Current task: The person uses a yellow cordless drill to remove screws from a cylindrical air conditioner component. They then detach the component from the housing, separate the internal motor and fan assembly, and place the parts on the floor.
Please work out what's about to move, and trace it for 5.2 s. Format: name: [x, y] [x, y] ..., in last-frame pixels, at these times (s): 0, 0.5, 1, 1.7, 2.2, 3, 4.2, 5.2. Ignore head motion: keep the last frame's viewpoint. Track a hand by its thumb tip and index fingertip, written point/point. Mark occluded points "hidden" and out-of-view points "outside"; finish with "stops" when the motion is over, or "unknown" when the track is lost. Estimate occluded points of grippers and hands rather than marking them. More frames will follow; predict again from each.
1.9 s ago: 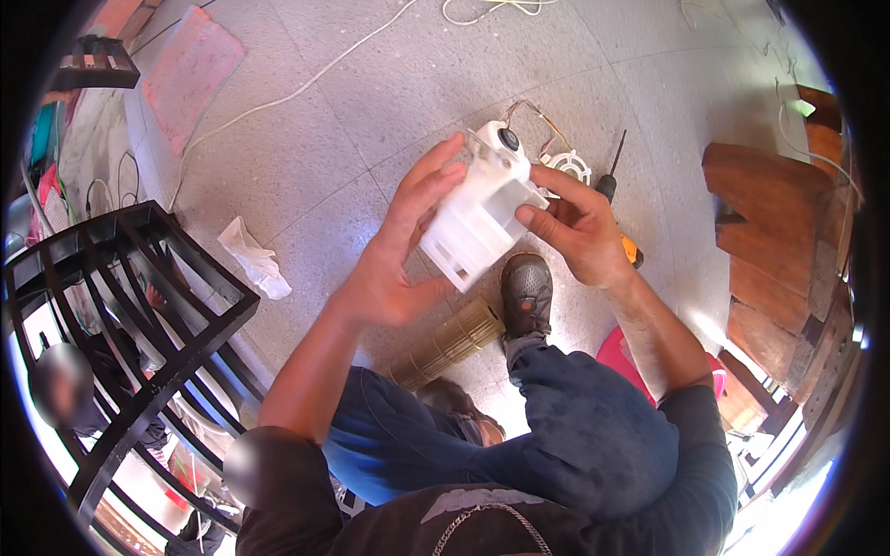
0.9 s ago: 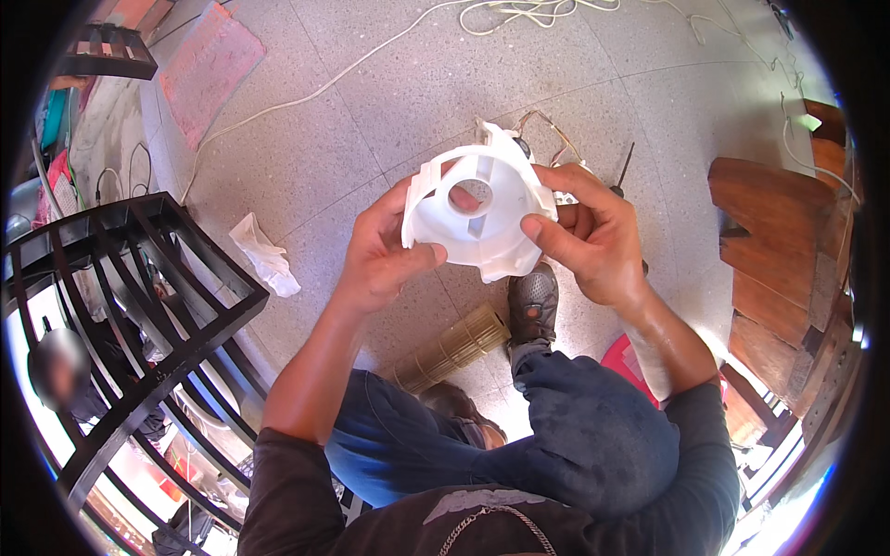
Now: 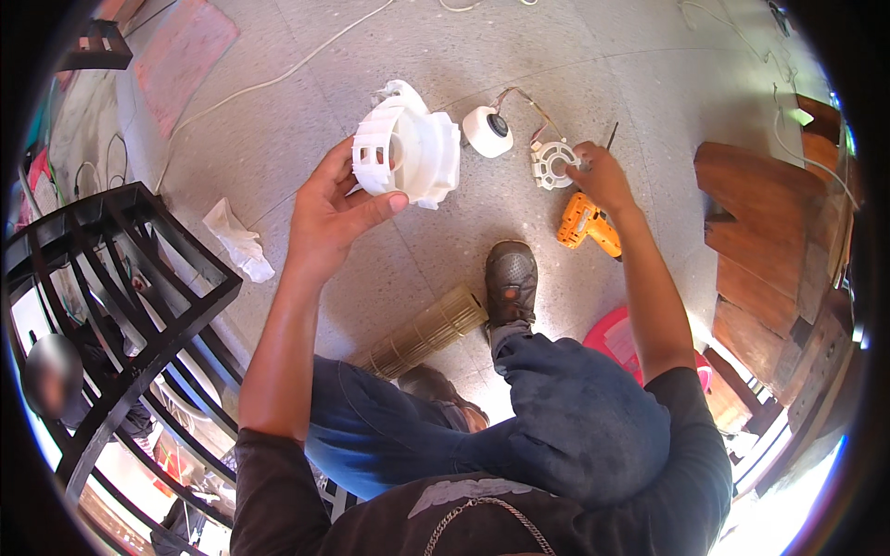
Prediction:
white plastic motor housing: [406, 150] [372, 164] [341, 187] [382, 168] [369, 143] [419, 123] [338, 137] [420, 235]
round white fan motor with wires: [488, 131] [488, 131] [478, 137] [503, 176] hidden [822, 418] hidden hidden
long tan cylindrical blower fan: [424, 334] [424, 334] [424, 334] [424, 334] [424, 334] [424, 334] [424, 334] [409, 194]
left hand: [407, 201]/[377, 135] [380, 203]/[352, 150] [352, 221]/[324, 172] [379, 219]/[351, 146] [363, 178]/[343, 129] [418, 148]/[402, 102] [320, 156]/[325, 132] [417, 204]/[420, 199]
right hand: [569, 164]/[579, 151] [483, 226]/[481, 183] [486, 164]/[482, 107] [490, 204]/[523, 122] [781, 466]/[853, 340] [828, 426]/[821, 439] [607, 328]/[628, 285] [564, 193]/[567, 140]

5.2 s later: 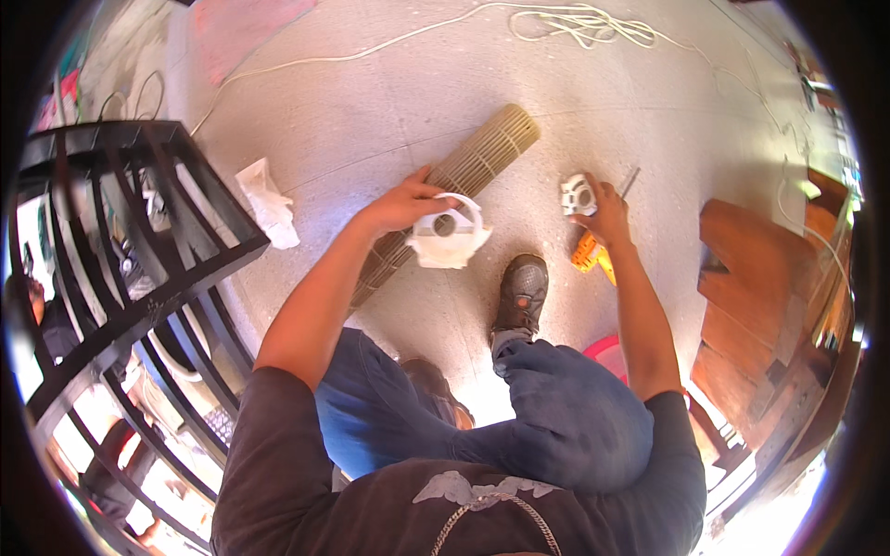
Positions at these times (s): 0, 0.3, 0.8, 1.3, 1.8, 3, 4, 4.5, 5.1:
white plastic motor housing: [448, 234] [473, 237] [463, 169] hidden hidden hidden hidden hidden hidden
white plastic ring cover: [577, 196] [548, 176] [537, 81] hidden hidden hidden hidden hidden hidden
long tan cylindrical blower fan: [442, 195] [455, 190] [463, 102] hidden hidden hidden hidden hidden hidden
left hand: [452, 204]/[453, 201] [475, 217]/[468, 203] [460, 129]/[467, 121] unknown
right hand: [577, 221]/[589, 174] [564, 168]/[548, 171] [505, 96]/[506, 80] unknown

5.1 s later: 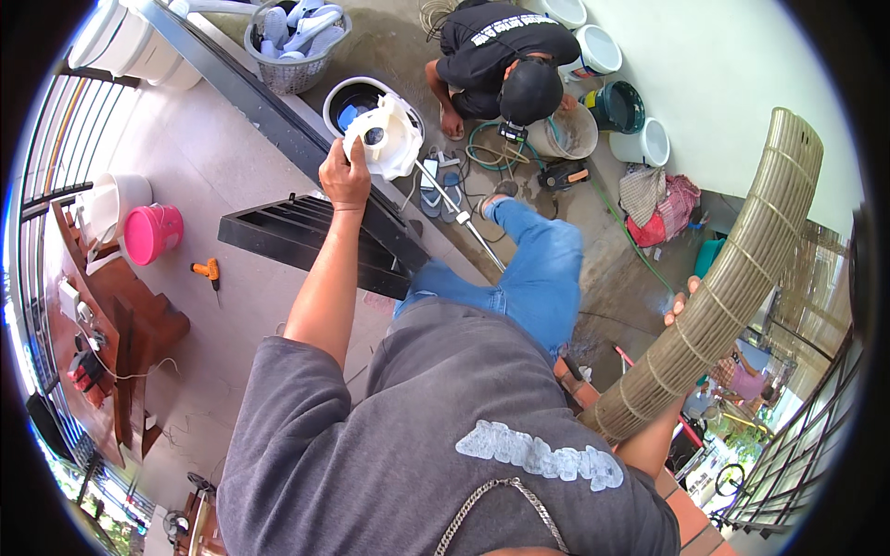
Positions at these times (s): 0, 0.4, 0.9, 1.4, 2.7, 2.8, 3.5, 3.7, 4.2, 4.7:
white plastic motor housing: [382, 138] [384, 129] [383, 140] [368, 143] outside outside outside outside outside outside
white plastic ring cover: hidden hidden hidden [705, 166] outside outside outside outside outside outside
long tan cylindrical blower fan: [730, 292] [737, 182] [692, 139] [687, 141] outside outside outside outside outside outside
left hand: [356, 138]/[352, 147] [343, 133]/[345, 139] [328, 145]/[322, 159] [311, 147]/[305, 164] outside/[234, 2] outside outside outside outside outside
right hand: [725, 321]/[691, 280] [747, 249]/[713, 181] [703, 193]/[663, 155] [696, 191]/[659, 152] outside outside outside outside outside outside

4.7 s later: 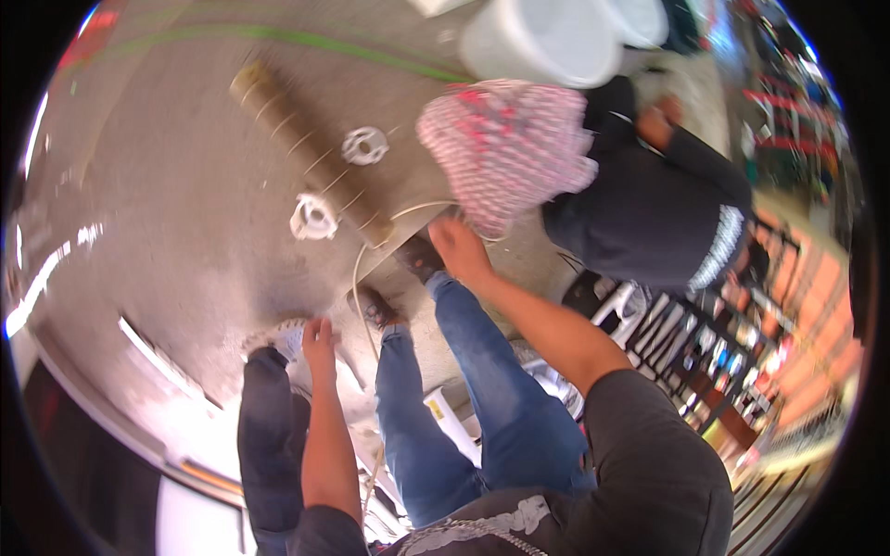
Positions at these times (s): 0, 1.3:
left hand: [324, 320]/[323, 318] [433, 430]/[423, 418]
right hand: [434, 230]/[438, 231] [540, 475]/[531, 470]

